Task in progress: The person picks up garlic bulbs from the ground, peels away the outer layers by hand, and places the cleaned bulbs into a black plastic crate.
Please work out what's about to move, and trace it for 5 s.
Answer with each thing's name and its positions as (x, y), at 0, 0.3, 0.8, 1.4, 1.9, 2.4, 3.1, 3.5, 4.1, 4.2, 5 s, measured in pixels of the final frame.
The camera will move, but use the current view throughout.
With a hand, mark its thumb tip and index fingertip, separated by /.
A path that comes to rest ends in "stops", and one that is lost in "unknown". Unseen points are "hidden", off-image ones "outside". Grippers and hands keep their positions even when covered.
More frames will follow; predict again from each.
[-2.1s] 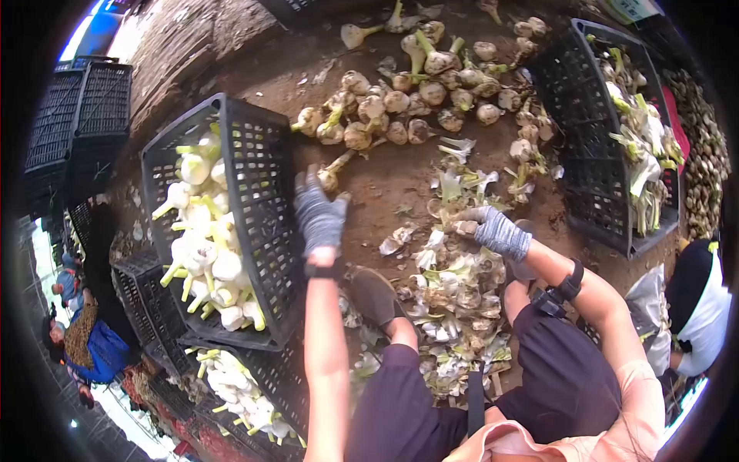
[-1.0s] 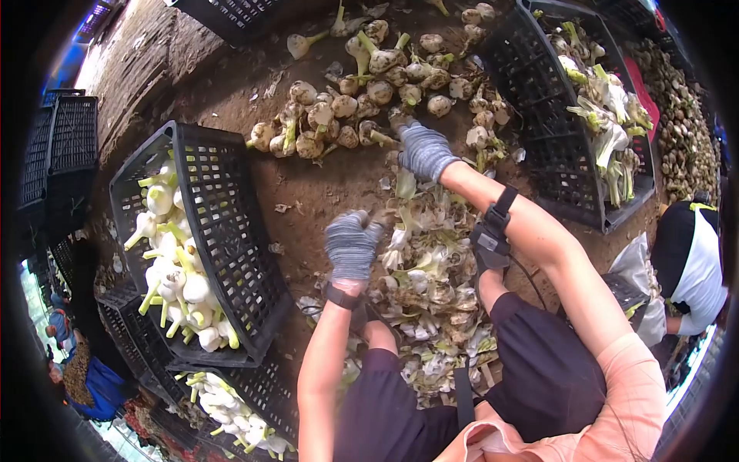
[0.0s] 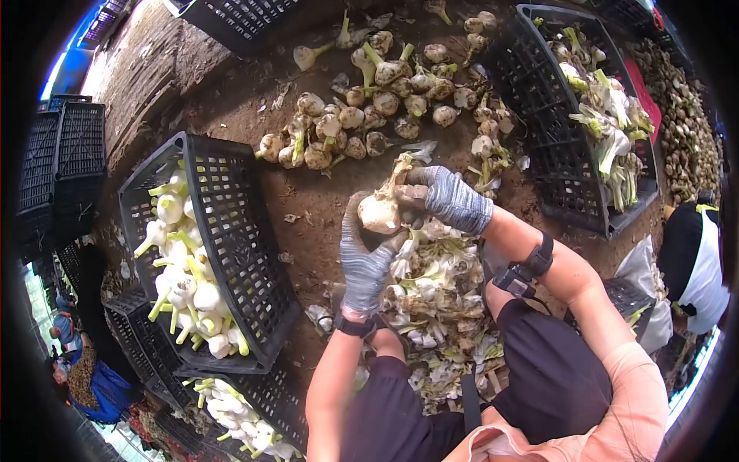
garlic bulb with green stalk: (379, 213) (371, 210) (382, 201) (390, 238) (382, 236) (364, 215) (387, 228) (386, 227) (382, 230) (381, 229) (195, 247)
left hand: (408, 236)/(367, 194) (374, 227)/(368, 199) (385, 221)/(356, 197) (367, 236)/(367, 222) (351, 238)/(372, 215) (338, 219)/(346, 212) (366, 222)/(359, 219) (368, 222)/(360, 220) (356, 230)/(352, 222) (356, 230)/(350, 223) (194, 268)/(208, 230)
right hand: (397, 193)/(396, 199) (402, 203)/(395, 204) (408, 214)/(390, 185) (407, 206)/(402, 203) (432, 211)/(421, 219) (451, 245)/(437, 205) (408, 212)/(401, 209) (409, 212)/(401, 208) (395, 214)/(394, 219) (404, 213)/(397, 217) (407, 228)/(408, 221)

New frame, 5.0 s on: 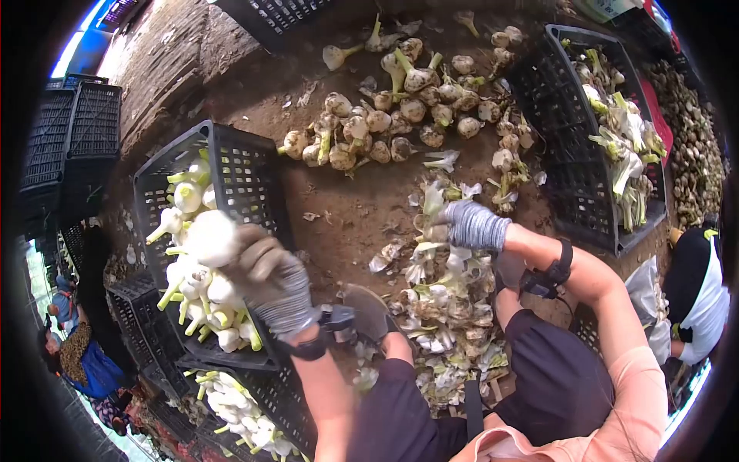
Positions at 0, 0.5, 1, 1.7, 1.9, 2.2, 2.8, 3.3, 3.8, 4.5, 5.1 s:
garlic bulb with green stalk: (212, 238) (171, 220) stops
garlic bulb with green stalk: (343, 156) (342, 155) (394, 199) (403, 219) (405, 225) (404, 219) (400, 228) (417, 200) (415, 225) (423, 233) (403, 232)
left hand: (217, 261)/(236, 223) (349, 174)/(329, 144) (411, 218)/(385, 183) (405, 233)/(393, 198) (367, 217)/(413, 211) (394, 223)/(395, 200) (385, 214)/(391, 209) (401, 218)/(385, 196) (394, 224)/(397, 210) (411, 232)/(406, 217) (378, 231)/(390, 215)
right hand: (430, 235)/(430, 228) (401, 193)/(399, 186) (406, 196)/(400, 177) (429, 209)/(415, 198) (433, 219)/(419, 209) (421, 220)/(415, 207) (427, 236)/(420, 221) (437, 225)/(437, 197) (480, 191)/(455, 189) (448, 219)/(441, 213) (460, 282)/(449, 280)

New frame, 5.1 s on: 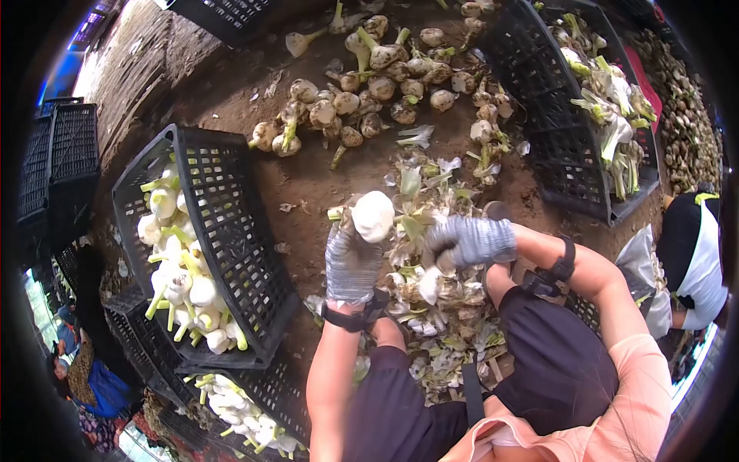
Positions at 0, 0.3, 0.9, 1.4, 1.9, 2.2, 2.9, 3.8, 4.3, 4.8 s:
garlic bulb with green stalk: (373, 215) (350, 207) (255, 203) hidden hidden hidden hidden hidden hidden hidden
garlic bulb with green stalk: (294, 112) (294, 112) (294, 112) (294, 112) (325, 197) (371, 211) (363, 201) (390, 229) (354, 207) (369, 202)
left hand: (347, 216)/(360, 198) (336, 219)/(348, 205) (244, 219)/(257, 195) (305, 154)/(273, 135) (336, 206)/(308, 186) (395, 229)/(354, 194) (332, 202)/(349, 198) (366, 237)/(368, 215) (321, 214)/(343, 194) (341, 210)/(350, 205)
right hand: (441, 263)/(430, 262) (406, 215)/(407, 197) (389, 187)/(383, 189) (382, 193)/(386, 200) (382, 189)/(376, 177) (381, 196)/(381, 187) (408, 220)/(397, 202) (417, 203)/(404, 192) (436, 245)/(427, 241) (410, 204)/(408, 182)

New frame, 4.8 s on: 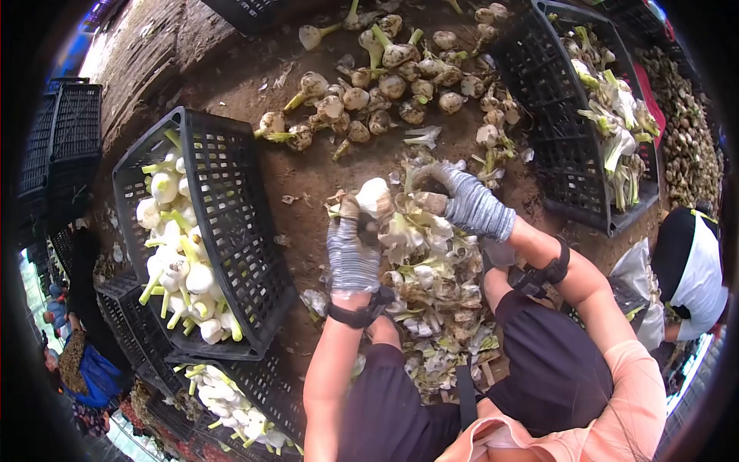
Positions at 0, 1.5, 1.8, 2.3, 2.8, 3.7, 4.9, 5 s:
garlic bulb with green stalk: (374, 198) (393, 221) (389, 218) (289, 213) (152, 212) stops
garlic bulb with green stalk: (299, 136) (299, 136) (299, 136) (299, 136) (299, 134) (400, 195) (386, 198) (382, 196)
left hand: (347, 203)/(356, 200) (373, 210)/(361, 204) (372, 213)/(359, 208) (263, 220)/(290, 204) (300, 146)/(275, 136) (417, 215)/(383, 174) (362, 210)/(383, 191) (354, 188)/(395, 190)
right hand: (417, 201)/(416, 179) (404, 206)/(404, 207) (407, 209)/(403, 198) (430, 236)/(420, 229) (418, 208)/(412, 193) (416, 168)/(413, 170) (424, 198)/(415, 190) (425, 206)/(415, 194)

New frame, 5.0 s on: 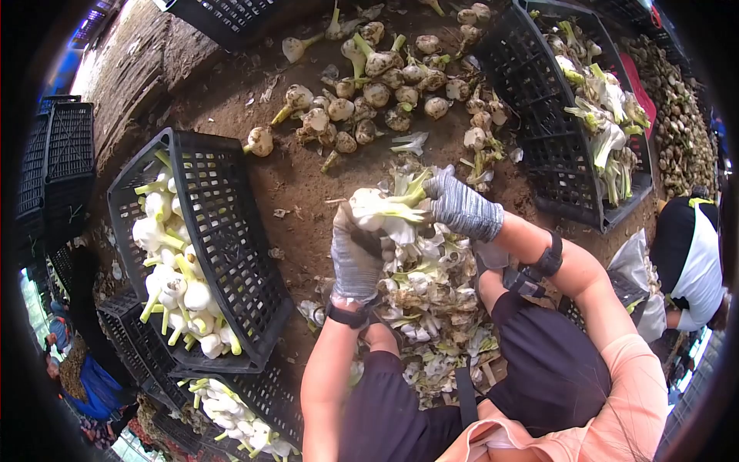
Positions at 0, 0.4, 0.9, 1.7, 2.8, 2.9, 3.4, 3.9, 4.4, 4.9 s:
garlic bulb with green stalk: (369, 208) (509, 56) hidden hidden hidden hidden hidden hidden hidden hidden
garlic bulb with green stalk: (260, 141) (260, 141) (261, 139) (391, 207) (397, 208) (396, 214) (404, 234) (374, 202) (341, 207) (200, 233)
left hand: (340, 202)/(381, 202) (305, 167)/(287, 161) (273, 150)/(252, 127) (411, 237)/(375, 182) (405, 222)/(381, 192) (410, 217)/(389, 194) (384, 228)/(387, 215) (341, 204)/(353, 200) (312, 217)/(321, 214) (186, 256)/(195, 219)
right hand: (412, 216)/(402, 204) (552, 95)/(530, 79) (465, 128)/(446, 135) (409, 182)/(403, 185) (423, 219)/(408, 186) (423, 222)/(408, 191) (427, 201)/(421, 187) (482, 225)/(471, 231) (406, 224)/(408, 192) (370, 206)/(380, 193)

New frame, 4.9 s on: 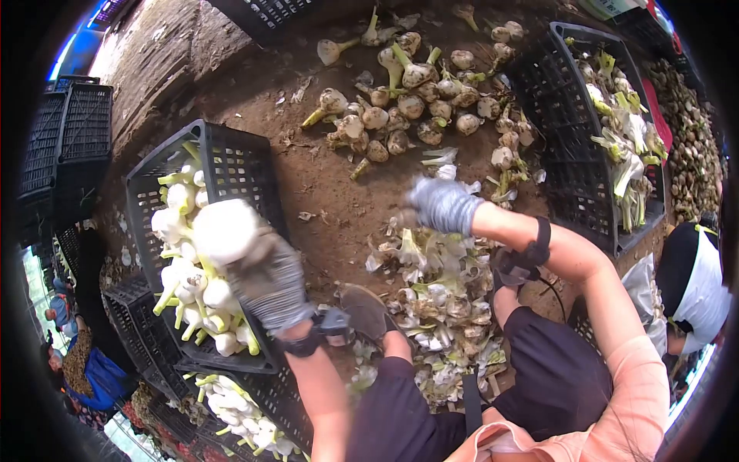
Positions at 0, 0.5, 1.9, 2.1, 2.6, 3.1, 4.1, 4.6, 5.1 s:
garlic bulb with green stalk: (226, 231) (170, 224) stops
garlic bulb with green stalk: (351, 127) (355, 146) (399, 225) (396, 227) (399, 226) (404, 224) (429, 234) (430, 229) (425, 238)
left hand: (216, 257)/(227, 219) (350, 194)/(339, 185) (419, 247)/(380, 208) (376, 239)/(392, 220) (382, 230)/(389, 207) (381, 199)/(403, 211) (415, 235)/(410, 215) (418, 238)/(414, 221) (407, 239)/(400, 222)
right hand: (402, 218)/(411, 206) (370, 152)/(355, 136) (420, 214)/(414, 207) (430, 222)/(418, 201) (426, 227)/(416, 213) (437, 231)/(432, 216) (434, 229)/(431, 220) (442, 234)/(441, 213) (438, 226)/(437, 225)

